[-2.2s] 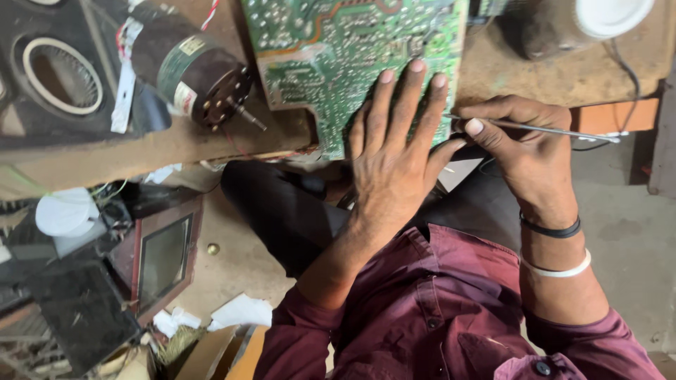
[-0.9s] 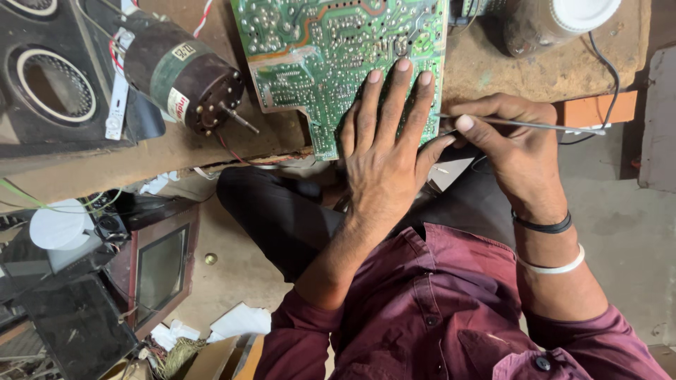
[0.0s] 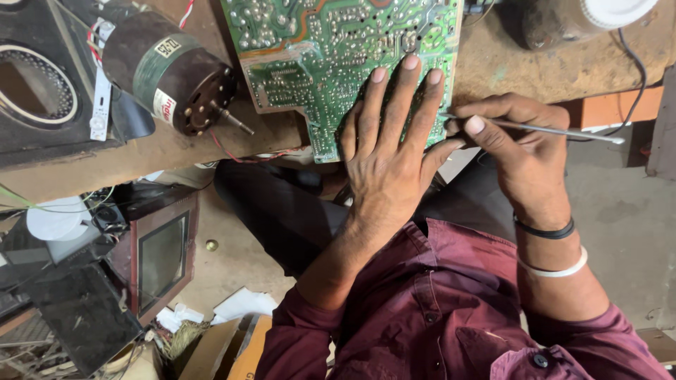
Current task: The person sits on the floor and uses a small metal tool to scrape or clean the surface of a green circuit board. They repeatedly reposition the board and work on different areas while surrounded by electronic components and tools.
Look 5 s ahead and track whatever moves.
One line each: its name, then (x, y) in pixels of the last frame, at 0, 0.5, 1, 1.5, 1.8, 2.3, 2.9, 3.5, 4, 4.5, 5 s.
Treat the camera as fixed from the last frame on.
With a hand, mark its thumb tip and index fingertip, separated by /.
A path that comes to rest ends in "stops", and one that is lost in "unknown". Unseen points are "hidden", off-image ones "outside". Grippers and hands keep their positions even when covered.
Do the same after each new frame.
thin metal scraping tool: (531, 128) (531, 130) (527, 132) (530, 139) (525, 140) (522, 139) (527, 129) (527, 126) (522, 132) (529, 129) (534, 124)
right hand: (468, 121)/(465, 110) (468, 121)/(465, 110) (469, 123)/(465, 112) (470, 122)/(467, 111) (467, 124)/(464, 112) (462, 124)/(460, 112) (459, 122)/(457, 108) (455, 120)/(455, 105) (450, 121)/(452, 106) (458, 119)/(457, 106) (461, 118)/(460, 104)

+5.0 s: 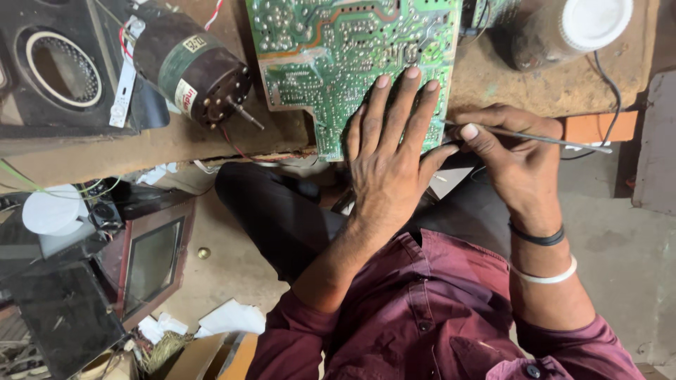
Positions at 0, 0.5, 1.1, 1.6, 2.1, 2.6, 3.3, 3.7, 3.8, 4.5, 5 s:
thin metal scraping tool: (527, 136) (529, 131) (523, 134) (520, 135) (518, 141) (516, 141) (511, 151) (506, 152) (503, 151) (499, 159) (498, 160)

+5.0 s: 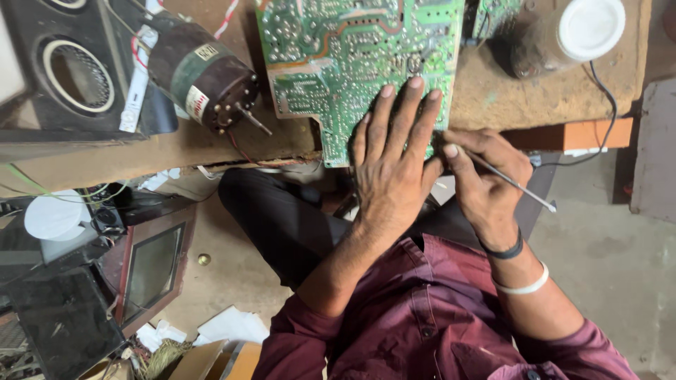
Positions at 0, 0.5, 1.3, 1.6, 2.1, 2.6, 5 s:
thin metal scraping tool: (495, 171) (494, 167) (493, 162) (493, 163) (490, 175) (492, 165) (480, 194)
right hand: (449, 142)/(451, 130) (449, 142)/(452, 128) (446, 140)/(449, 127) (449, 141)/(451, 128) (446, 142)/(449, 130) (449, 143)/(453, 131) (448, 189)/(444, 178)

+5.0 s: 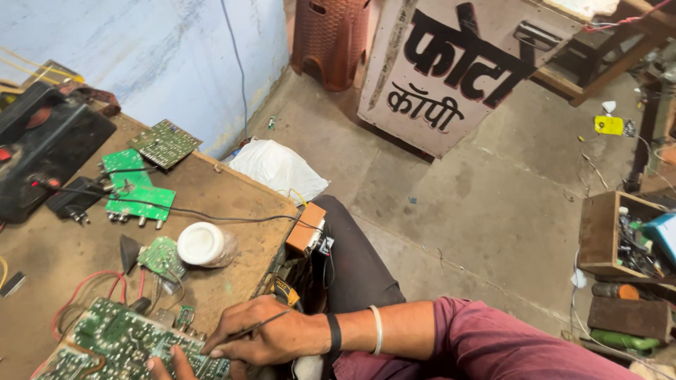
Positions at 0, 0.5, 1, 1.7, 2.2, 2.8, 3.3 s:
thin metal scraping tool: (251, 328) (246, 335) (245, 336) (236, 344) (241, 336) stops
right hand: (223, 359)/(216, 354) (217, 365)/(210, 360) (216, 367)/(205, 360) (209, 369)/(196, 361) (207, 366)/(195, 357) (206, 362)/(194, 354) (209, 359)/(197, 350)

